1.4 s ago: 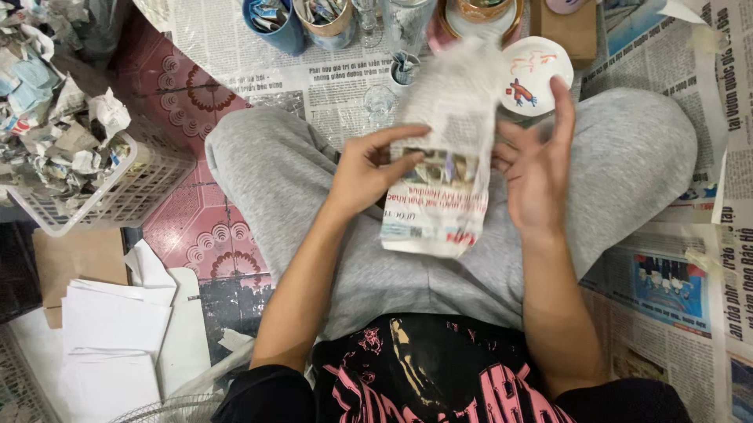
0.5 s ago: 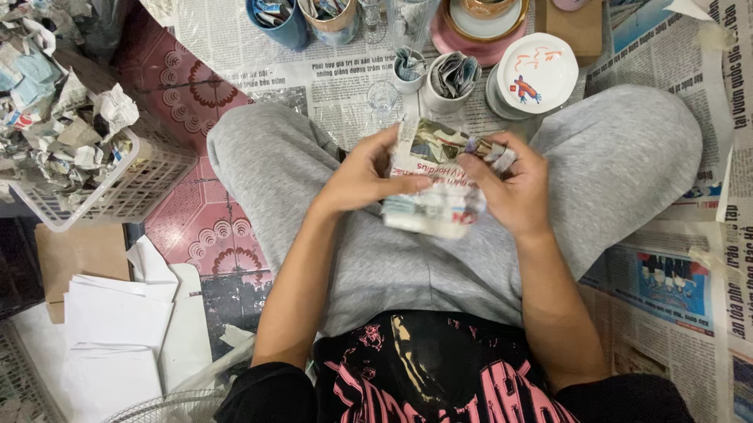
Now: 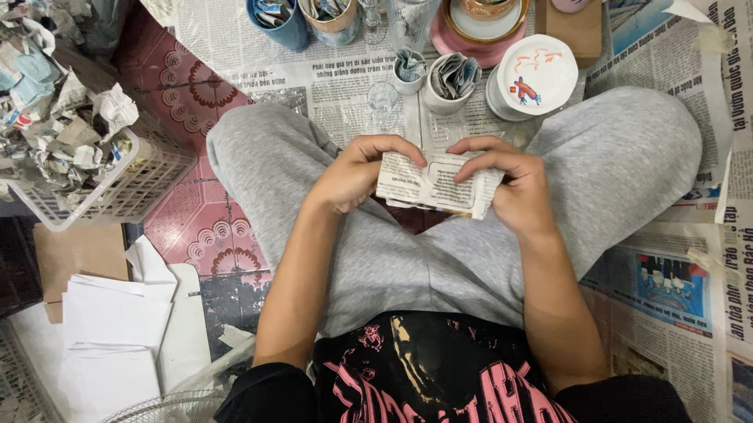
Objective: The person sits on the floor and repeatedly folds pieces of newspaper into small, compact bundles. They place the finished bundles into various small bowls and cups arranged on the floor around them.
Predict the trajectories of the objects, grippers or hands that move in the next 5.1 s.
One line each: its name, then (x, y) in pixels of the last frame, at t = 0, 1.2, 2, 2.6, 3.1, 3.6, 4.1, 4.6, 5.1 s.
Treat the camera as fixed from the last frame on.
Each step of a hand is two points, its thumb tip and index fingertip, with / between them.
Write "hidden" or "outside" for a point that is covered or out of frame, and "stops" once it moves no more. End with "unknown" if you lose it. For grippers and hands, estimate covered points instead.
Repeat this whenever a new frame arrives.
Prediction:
white newspaper piece with red headline: (438, 183) (433, 157) (434, 189) (434, 179) (419, 171) (434, 169) (431, 167) (412, 128) (379, 94)
left hand: (406, 170)/(422, 163) (404, 172)/(415, 135) (417, 199)/(422, 189) (411, 163)/(434, 161) (420, 164)/(423, 165) (420, 171)/(425, 156) (414, 185)/(426, 142) (388, 120)/(395, 117) (384, 121)/(367, 73)
right hand: (466, 186)/(458, 177) (444, 181)/(446, 139) (443, 190)/(442, 173) (444, 187)/(428, 169) (423, 197)/(424, 177) (445, 167)/(452, 147) (450, 165)/(442, 151) (407, 140)/(403, 112) (393, 95)/(376, 87)

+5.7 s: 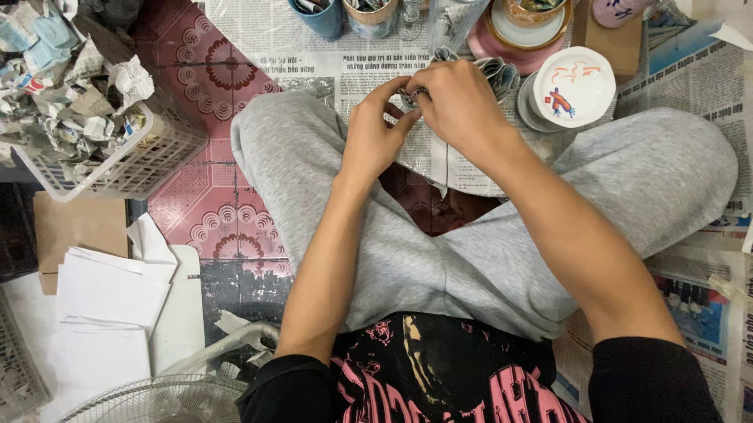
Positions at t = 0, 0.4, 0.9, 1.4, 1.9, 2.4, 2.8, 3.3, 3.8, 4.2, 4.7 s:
white newspaper piece with red headline: (411, 96) (410, 97) (398, 78) (410, 27) (410, 19) (410, 11) (410, 4) stops
small clear shot glass: (407, 100) (406, 101) (397, 82) (409, 31) (409, 23) (409, 16) (410, 10) stops
yellow-green newspaper-wrapped bundle: hidden hidden hidden hidden hidden hidden outside outside outside outside (457, 100)
left hand: (417, 115)/(408, 74) (416, 117)/(408, 76) (411, 98)/(395, 62) (402, 43)/(394, 0) (399, 52)/outside outside outside outside outside outside (462, 153)/(481, 68)
right hand: (422, 97)/(410, 87) (421, 98)/(411, 88) (435, 87)/(424, 54) (409, 98)/(414, 28) (410, 82)/(407, 33) (358, 3)/outside outside outside outside outside (477, 182)/(472, 153)

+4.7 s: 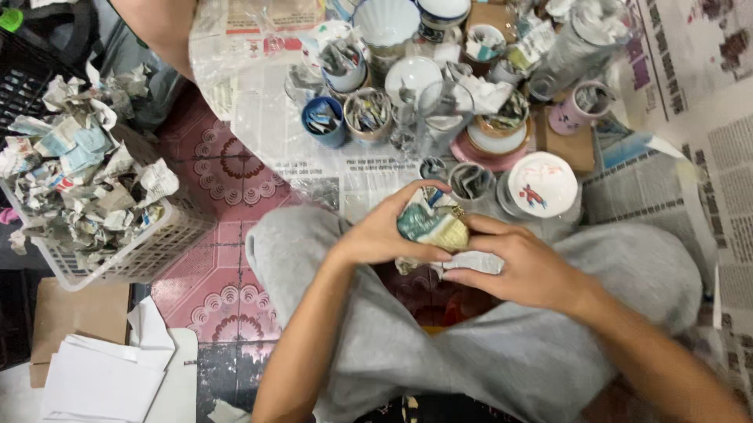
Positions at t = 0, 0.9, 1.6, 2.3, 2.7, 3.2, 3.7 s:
yellow-green newspaper-wrapped bundle: (432, 222) (453, 254) (451, 262) (456, 236) (457, 236) (448, 253) (435, 256)
left hand: (441, 260)/(450, 189) (459, 286)/(457, 221) (433, 273)/(444, 258) (441, 238)/(438, 230) (415, 236)/(415, 233) (420, 236)/(421, 227) (398, 201)/(394, 174)
right hand: (455, 282)/(450, 255) (460, 270)/(456, 243) (444, 280)/(460, 237) (447, 260)/(464, 206) (453, 265)/(472, 209) (447, 284)/(461, 228) (448, 288)/(457, 241)

